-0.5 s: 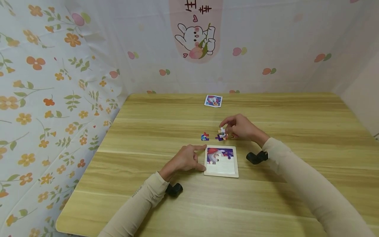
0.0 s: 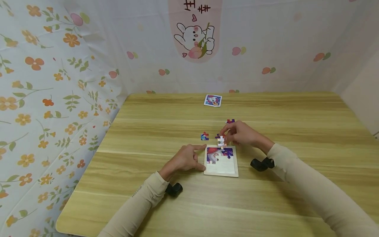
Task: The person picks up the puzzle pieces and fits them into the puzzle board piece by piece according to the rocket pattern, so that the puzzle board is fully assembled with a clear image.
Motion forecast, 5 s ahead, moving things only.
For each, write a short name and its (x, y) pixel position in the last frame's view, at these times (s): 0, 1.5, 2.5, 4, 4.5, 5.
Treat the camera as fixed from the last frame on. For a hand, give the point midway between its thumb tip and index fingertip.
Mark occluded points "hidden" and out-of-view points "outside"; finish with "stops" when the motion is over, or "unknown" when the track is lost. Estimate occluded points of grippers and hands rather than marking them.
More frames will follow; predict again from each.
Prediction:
white puzzle piece with rocket window: (221, 142) (220, 159) stops
right hand: (225, 139) (223, 156) (221, 161) (235, 122) (237, 121) (239, 120)

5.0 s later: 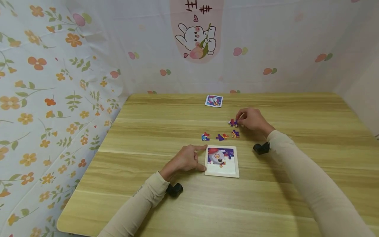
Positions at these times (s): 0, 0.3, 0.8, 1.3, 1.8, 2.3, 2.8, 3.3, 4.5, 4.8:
purple and red puzzle piece: (233, 122) (234, 124) (233, 128) (233, 138) (232, 148) (230, 155) (230, 159) stops
right hand: (240, 120) (240, 121) (241, 126) (238, 136) (237, 146) (235, 153) (235, 157) (233, 158) (230, 162) (229, 162)

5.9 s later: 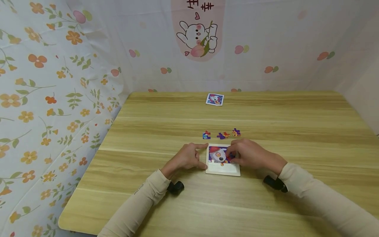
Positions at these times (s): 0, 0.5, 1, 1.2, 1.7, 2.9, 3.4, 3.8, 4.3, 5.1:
blue and red puzzle piece: (207, 135) (207, 135) (207, 135) (207, 135) (207, 135) (206, 135) (207, 134) (211, 138) (214, 146) (214, 157)
right hand: (231, 161) (232, 160) (232, 152) (230, 148) (218, 140) (211, 135) (212, 133) (214, 135) (218, 142) (218, 155)

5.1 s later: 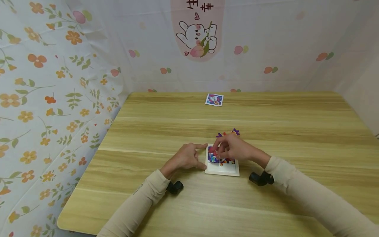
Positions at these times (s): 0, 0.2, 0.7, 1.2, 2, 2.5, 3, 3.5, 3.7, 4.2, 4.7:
blue and red puzzle piece: (213, 157) (214, 161) (212, 165) stops
right hand: (218, 155) (216, 158) (216, 162) (214, 164) (214, 164) (214, 165) (214, 166) (215, 164) (216, 162) (222, 142) (228, 136)

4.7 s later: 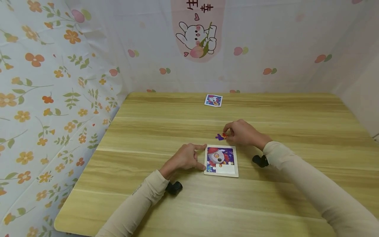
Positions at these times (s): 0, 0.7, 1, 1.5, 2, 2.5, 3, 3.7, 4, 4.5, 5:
purple and orange puzzle piece: (221, 136) (221, 136) (221, 137) (221, 138) (222, 137) (223, 139) (222, 146) (222, 156) (221, 161) (222, 168) (221, 168)
right hand: (227, 137) (226, 137) (226, 137) (227, 136) (228, 134) (229, 137) (227, 143) (227, 153) (227, 159) (227, 166) (225, 166)

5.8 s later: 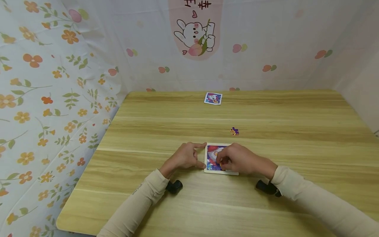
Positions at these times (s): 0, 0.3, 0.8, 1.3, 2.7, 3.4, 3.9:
right hand: (222, 167) (222, 168) (228, 149) (237, 135) (238, 133) (237, 131) (234, 134)

